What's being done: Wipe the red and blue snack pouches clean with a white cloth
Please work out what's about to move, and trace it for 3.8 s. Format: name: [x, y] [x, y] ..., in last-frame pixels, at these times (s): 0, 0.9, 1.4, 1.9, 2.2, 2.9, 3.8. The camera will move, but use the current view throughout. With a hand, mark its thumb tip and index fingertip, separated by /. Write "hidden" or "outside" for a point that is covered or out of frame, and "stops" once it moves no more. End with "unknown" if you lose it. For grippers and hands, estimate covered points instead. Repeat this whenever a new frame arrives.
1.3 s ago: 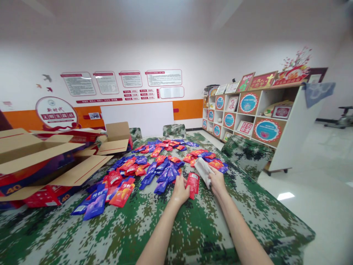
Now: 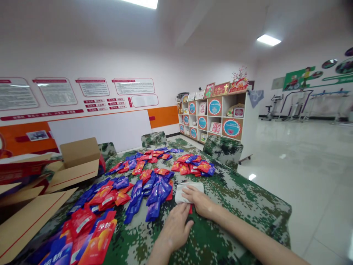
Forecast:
white cloth: [186, 192] [186, 196] [182, 184] [194, 174] [197, 171] [200, 170] [198, 172]
red snack pouch: [189, 206] [187, 199] [184, 200] [189, 195] [188, 195] [183, 173] [185, 192]
left hand: [192, 223]/[193, 206] [192, 224]/[192, 210] [192, 224]/[191, 203] [190, 195]/[187, 182] [194, 193]/[189, 180] [183, 171]/[184, 168] [192, 213]/[193, 199]
right hand: [193, 205]/[181, 196] [195, 206]/[182, 198] [190, 190]/[179, 184] [200, 178]/[194, 167] [204, 175]/[199, 164] [205, 173]/[201, 163] [204, 176]/[198, 166]

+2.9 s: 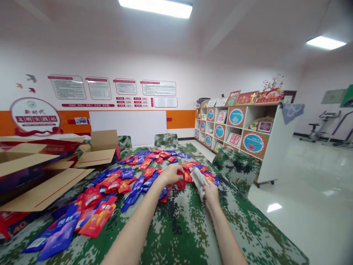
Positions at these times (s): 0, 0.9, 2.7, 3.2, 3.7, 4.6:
white cloth: [199, 181] [196, 183] [178, 202] [181, 188] [192, 191] [195, 187]
red snack pouch: [180, 180] [178, 200] [176, 201] [174, 203] [179, 200] [134, 170]
left hand: [180, 177]/[183, 175] [180, 222]/[185, 209] [178, 236]/[181, 215] [178, 236]/[181, 213] [184, 217]/[181, 200] [129, 182]/[136, 169]
right hand: [203, 186]/[201, 175] [201, 188]/[198, 177] [178, 213]/[172, 203] [182, 195]/[176, 188] [196, 196]/[191, 183] [198, 194]/[198, 182]

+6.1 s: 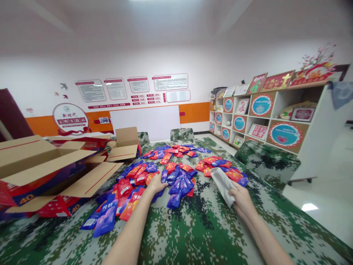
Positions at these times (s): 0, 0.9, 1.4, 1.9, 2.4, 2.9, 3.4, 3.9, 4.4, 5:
white cloth: [223, 185] [226, 185] [226, 185] [224, 185] [206, 204] [207, 204] [207, 204] [210, 187] [213, 183] [234, 181]
blue snack pouch: [164, 177] [202, 185] [215, 199] [212, 198] [210, 197] [208, 202] [210, 196] [207, 203] [210, 201] [214, 196]
left hand: [167, 184]/[165, 175] [195, 191]/[203, 184] [217, 214]/[219, 208] [218, 215]/[214, 197] [209, 233]/[213, 219] [208, 231]/[211, 213] [208, 232]/[212, 219] [209, 231]/[211, 213] [212, 225]/[213, 212] [216, 207]/[211, 192]
right hand: [230, 193]/[225, 178] [232, 192]/[227, 178] [232, 192]/[226, 179] [230, 192]/[223, 178] [213, 223]/[201, 205] unknown

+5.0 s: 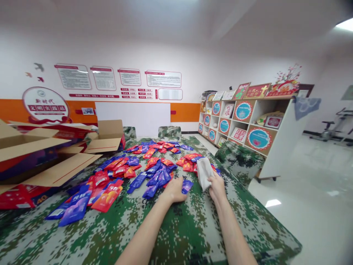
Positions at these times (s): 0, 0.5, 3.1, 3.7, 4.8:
white cloth: [205, 173] [204, 174] [181, 173] [194, 186] [202, 182]
blue snack pouch: [186, 186] [182, 179] [176, 187] [181, 183] [183, 152]
left hand: [186, 196]/[184, 183] [177, 181]/[182, 176] [178, 211]/[180, 196] [184, 193]/[181, 180] [179, 154]/[181, 152]
right hand: [208, 177]/[207, 168] [207, 177]/[206, 168] [185, 179]/[178, 172] [201, 191]/[195, 177] [208, 189]/[203, 174]

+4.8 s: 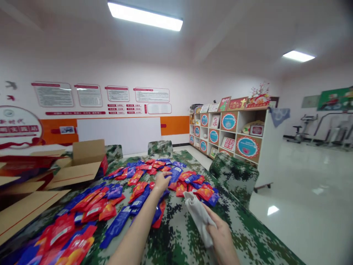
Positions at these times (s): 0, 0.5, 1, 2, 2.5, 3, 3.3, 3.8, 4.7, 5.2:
white cloth: [200, 216] [199, 213] [199, 210] [195, 220] [197, 220] [199, 218] [196, 220] [182, 211] [172, 210] [170, 234]
blue snack pouch: [174, 174] [189, 175] [186, 176] stops
blue snack pouch: hidden hidden hidden [130, 240] [143, 220] [176, 224] [175, 225] [170, 234] [165, 237] [167, 234]
left hand: [170, 178]/[172, 174] [185, 174]/[186, 173] [179, 172]/[180, 170] [130, 253]/[137, 236] [139, 243]/[152, 221] [178, 252]/[180, 232] [186, 264]/[178, 230] outside/[172, 246] outside/[170, 253] outside/[170, 259]

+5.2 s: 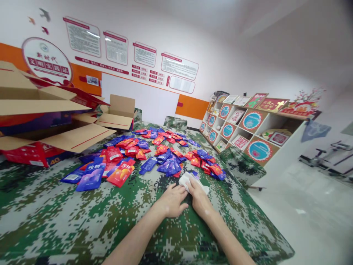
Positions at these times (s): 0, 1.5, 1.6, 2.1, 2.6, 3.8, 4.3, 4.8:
white cloth: [190, 183] [213, 176] [213, 176] [214, 177] [213, 176] [193, 168] [192, 177] [194, 168]
blue snack pouch: [190, 181] [198, 178] [198, 175] [194, 178] [194, 180] [192, 181] [193, 186] [192, 181]
left hand: [188, 206]/[191, 194] [193, 187]/[195, 180] [190, 182]/[196, 176] [190, 180]/[193, 178] [192, 186]/[195, 180] [190, 205]/[195, 191] [191, 204]/[195, 190] [196, 199]/[194, 188]
right hand: [193, 195]/[184, 182] [217, 181]/[215, 170] [218, 181]/[216, 171] [219, 182]/[218, 172] [217, 181]/[215, 171] [199, 177]/[193, 169] [193, 185]/[187, 176] [198, 176]/[192, 167]

